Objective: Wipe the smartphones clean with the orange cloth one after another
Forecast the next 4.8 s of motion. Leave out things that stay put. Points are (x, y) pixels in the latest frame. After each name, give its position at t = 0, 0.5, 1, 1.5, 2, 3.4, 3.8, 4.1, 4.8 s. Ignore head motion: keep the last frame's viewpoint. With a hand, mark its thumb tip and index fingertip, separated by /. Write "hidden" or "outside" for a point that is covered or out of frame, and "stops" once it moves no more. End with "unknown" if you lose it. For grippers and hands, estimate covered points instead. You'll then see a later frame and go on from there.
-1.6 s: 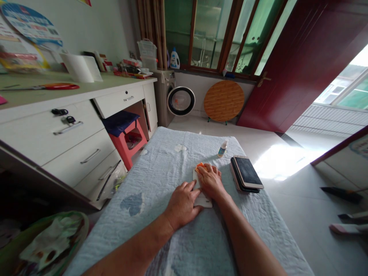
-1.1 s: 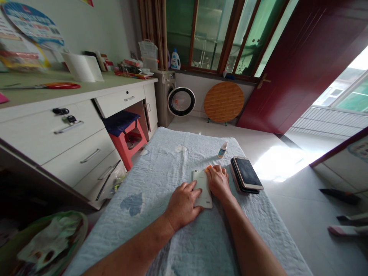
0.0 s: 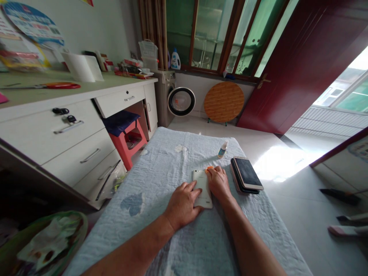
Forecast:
orange cloth: (208, 170) (209, 180) (209, 187) (206, 178) (204, 201) (194, 177) (194, 176) (196, 180) (202, 189)
left hand: (202, 209)/(202, 192) (202, 210)/(201, 192) (203, 209)/(201, 192) (202, 209)/(201, 190) (203, 209)/(199, 192) (200, 206)/(199, 197) (202, 207)/(199, 195) (200, 206)/(196, 175) (199, 210)/(197, 175)
right hand: (208, 171)/(206, 174) (211, 180)/(210, 184) (212, 187)/(211, 191) (207, 178)/(203, 180) (207, 200)/(203, 203) (195, 177)/(191, 179) (194, 175)/(191, 179) (194, 186)/(191, 190) (203, 188)/(198, 191)

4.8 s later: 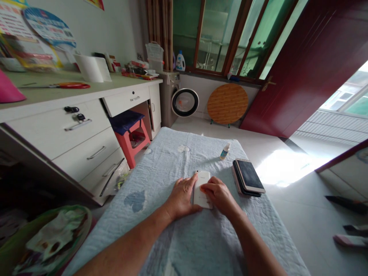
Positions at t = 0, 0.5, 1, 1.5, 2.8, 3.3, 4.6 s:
orange cloth: (203, 189) (200, 189) (205, 203) (205, 182) (208, 186) (208, 201) (206, 190)
left hand: (200, 210)/(199, 175) (200, 210)/(200, 178) (199, 210)/(200, 184) (199, 210)/(200, 183) (200, 210)/(200, 184) (200, 199)/(200, 183) (199, 203)/(200, 183)
right hand: (204, 188)/(200, 192) (201, 189)/(198, 193) (207, 203)/(203, 208) (207, 182)/(203, 184) (211, 186)/(208, 187) (213, 202)/(208, 203) (211, 191)/(207, 193)

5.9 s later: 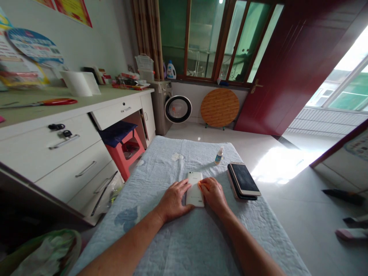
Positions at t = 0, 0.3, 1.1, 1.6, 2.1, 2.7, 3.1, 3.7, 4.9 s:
orange cloth: (200, 185) (199, 182) (197, 180) (195, 179) (193, 191) (195, 188) (195, 187) (194, 191) (202, 178)
right hand: (203, 185)/(200, 184) (202, 183)/(198, 184) (199, 182)/(195, 183) (196, 184)/(193, 181) (195, 193)/(190, 193) (197, 191)/(195, 193) (197, 189)/(196, 193) (198, 195)/(196, 197) (204, 181)/(200, 179)

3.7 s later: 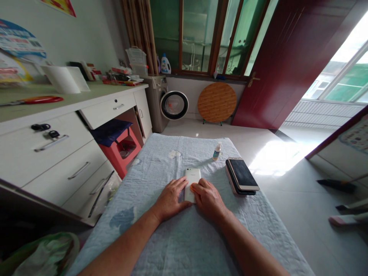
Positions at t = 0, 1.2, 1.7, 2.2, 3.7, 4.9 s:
orange cloth: (193, 188) (200, 175) (200, 179) (201, 194) (196, 183) (193, 185)
right hand: (196, 192)/(194, 195) (202, 178)/(198, 176) (204, 181)/(200, 183) (204, 193)/(204, 199) (197, 186)/(193, 189) (195, 186)/(191, 187)

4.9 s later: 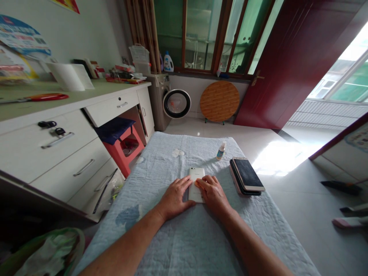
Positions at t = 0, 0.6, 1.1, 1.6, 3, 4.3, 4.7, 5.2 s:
orange cloth: (197, 184) (195, 186) (199, 170) (192, 171) (196, 203) (198, 204) (205, 200) (197, 182)
left hand: (196, 204)/(196, 181) (197, 204)/(195, 182) (195, 204)/(195, 182) (197, 204)/(197, 180) (194, 207)/(194, 182) (186, 195)/(194, 183) (192, 204)/(195, 182) (195, 203)/(194, 178)
right hand: (199, 185)/(195, 186) (199, 187)/(194, 189) (200, 172)/(197, 173) (192, 175)/(189, 175) (198, 202)/(195, 205) (200, 203)/(199, 207) (210, 201)/(205, 204) (197, 181)/(196, 185)

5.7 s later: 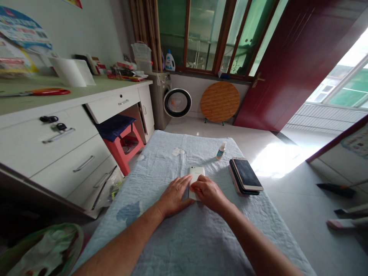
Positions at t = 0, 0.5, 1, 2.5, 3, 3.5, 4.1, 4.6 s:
orange cloth: (194, 189) (195, 176) (194, 165) (196, 196) (196, 168) (190, 191) (203, 181) (207, 188)
right hand: (195, 187)/(193, 192) (197, 176)/(194, 178) (196, 165)/(194, 167) (198, 193)/(196, 197) (197, 169)/(194, 170) (191, 190)/(188, 194) (204, 182)/(202, 184) (209, 190)/(208, 194)

